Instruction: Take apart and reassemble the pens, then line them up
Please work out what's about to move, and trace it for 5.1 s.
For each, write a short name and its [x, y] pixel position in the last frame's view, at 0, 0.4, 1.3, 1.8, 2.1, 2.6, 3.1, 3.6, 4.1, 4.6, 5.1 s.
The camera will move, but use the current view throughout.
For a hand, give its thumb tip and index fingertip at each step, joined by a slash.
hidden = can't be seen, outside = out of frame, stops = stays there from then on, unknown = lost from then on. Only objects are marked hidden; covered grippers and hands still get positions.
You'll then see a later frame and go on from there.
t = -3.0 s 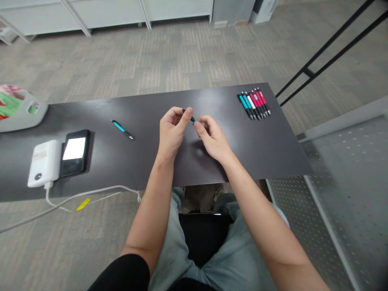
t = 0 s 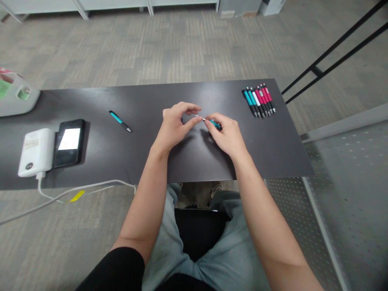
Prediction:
teal pen barrel: [216, 124] [217, 124] [215, 131] [220, 125] [218, 123] [212, 121] [211, 117] [204, 117] [218, 105] [227, 105] [226, 109]
white ink refill: [204, 119] [200, 116] [204, 126] [198, 123] [195, 122] [194, 123] [194, 123] [194, 123] [195, 123] [203, 127] [200, 114]
small metal spring: [197, 116] [188, 122] stops
left hand: [200, 118]/[199, 114] [192, 112]/[189, 106] [201, 126]/[205, 124] [200, 129]/[201, 129] [197, 128]/[197, 130] [184, 113]/[186, 113] [184, 109]/[184, 111] [183, 108]/[183, 111] [194, 121]/[189, 124] [196, 130]/[194, 133] [191, 120]/[192, 119]
right hand: [205, 122]/[202, 124] [206, 122]/[204, 124] [204, 134]/[209, 129] [215, 128]/[213, 126] [215, 125]/[211, 121] [209, 123]/[207, 121] [208, 121]/[204, 117] [200, 119]/[198, 120] [212, 106]/[216, 99] [212, 104]/[217, 97] [218, 111]/[224, 107]

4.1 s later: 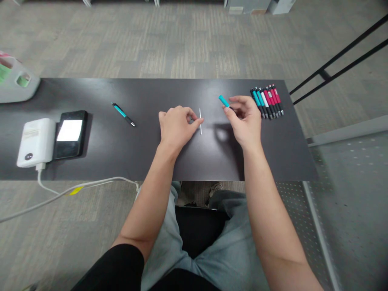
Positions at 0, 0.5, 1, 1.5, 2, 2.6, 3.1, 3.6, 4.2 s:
teal pen barrel: [226, 103] [236, 104] [235, 108] [211, 117] [210, 119] [205, 117] [207, 116] [207, 117] [213, 116]
white ink refill: [201, 121] [209, 126] [207, 112] [191, 94] [200, 98] [193, 94] [205, 101] [204, 104] [210, 106]
left hand: [200, 119]/[195, 122] [202, 129]/[199, 132] [197, 118]/[199, 117] [212, 97]/[198, 103] [216, 110]/[204, 112] [211, 99]/[197, 103] [214, 101]/[204, 100] [206, 100]/[198, 106] [195, 115]/[195, 116]
right hand: [221, 104]/[224, 97] [222, 102]/[226, 95] [227, 110]/[233, 107] [207, 125]/[209, 121] [207, 125]/[208, 121] [213, 116]/[223, 122] [202, 124]/[206, 120] [202, 125]/[205, 122] [209, 124]/[212, 122]

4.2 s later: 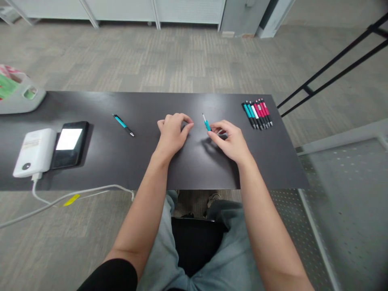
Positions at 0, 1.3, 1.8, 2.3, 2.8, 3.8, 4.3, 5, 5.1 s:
black pen grip: hidden [181, 130] [181, 130] [181, 130] [181, 130] [181, 130] [181, 130] [183, 113] [179, 110]
white ink refill: [204, 118] [196, 121] stops
left hand: [191, 125]/[191, 126] [193, 113]/[190, 111] [194, 115]/[192, 113] [194, 114]/[192, 113] [198, 117]/[194, 116] [198, 118]/[195, 117] [182, 124]/[185, 119] [185, 116]/[183, 113] [183, 111]/[181, 105]

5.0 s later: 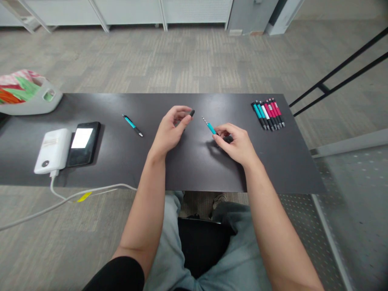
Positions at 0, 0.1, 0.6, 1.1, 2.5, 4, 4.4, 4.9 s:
black pen grip: [192, 114] [188, 111] [190, 113] [194, 117] [203, 123] [206, 125] stops
left hand: [193, 117]/[191, 114] [192, 112]/[189, 106] [193, 108]/[185, 106] [196, 114]/[188, 110] [208, 122]/[197, 120] [213, 125]/[201, 123] stops
right hand: [212, 137]/[212, 135] [211, 138]/[211, 137] [209, 140]/[208, 139] [210, 140]/[208, 138] [214, 127]/[212, 134] [208, 133]/[210, 129] [208, 133]/[210, 131] [210, 130]/[209, 133]

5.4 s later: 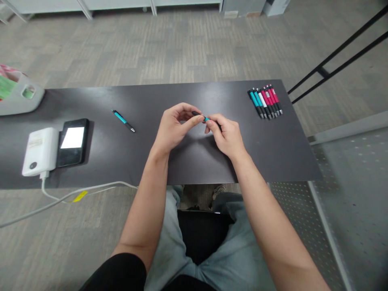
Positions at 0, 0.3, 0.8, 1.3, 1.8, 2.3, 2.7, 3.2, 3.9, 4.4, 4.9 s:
teal pen barrel: [210, 122] [214, 119] [212, 122] [212, 123] [213, 123] [212, 123] [212, 124] [210, 123] [207, 124] [209, 121] [229, 106]
black pen grip: [199, 116] [202, 111] [198, 116] [198, 117] [198, 118] [197, 118] [198, 118] [198, 119] [198, 119] [197, 115] [210, 122]
silver pen tip: hidden hidden hidden [191, 114] [191, 116] [190, 116] [192, 116] hidden hidden hidden [204, 126]
left hand: [212, 119]/[197, 116] [196, 120]/[185, 110] [187, 117]/[182, 116] [197, 117]/[187, 114] [198, 120]/[189, 117] [198, 112]/[187, 120] [199, 115]/[191, 118] [199, 117]/[191, 118] [202, 115]/[191, 118] [197, 109]/[190, 112] [211, 127]/[206, 127]
right hand: [205, 121]/[202, 126] [207, 118]/[206, 122] [203, 123]/[204, 123] [203, 124]/[203, 122] [202, 123]/[202, 124] [202, 123]/[201, 123] [201, 125]/[202, 124] [202, 122]/[201, 128] [203, 121]/[201, 131] [205, 120]/[208, 121] [222, 107]/[228, 90]

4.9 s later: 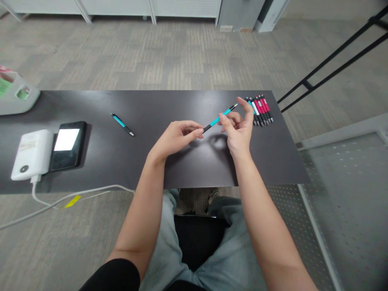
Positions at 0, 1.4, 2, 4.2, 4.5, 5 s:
teal pen barrel: [226, 113] [239, 106] [245, 108] stops
black pen grip: [207, 128] [240, 123] hidden [251, 119] stops
silver pen tip: [202, 132] hidden hidden [254, 124] stops
teal and black pen: [122, 124] [122, 124] [122, 124] [126, 119] [130, 119] [197, 129]
left hand: [209, 133]/[203, 132] [213, 133]/[204, 133] [203, 127]/[200, 130] [138, 122]/[132, 121] [134, 122]/[129, 119] [202, 127]/[193, 128]
right hand: [219, 115]/[224, 99] [231, 118]/[237, 116] [249, 115]/[248, 115] unknown

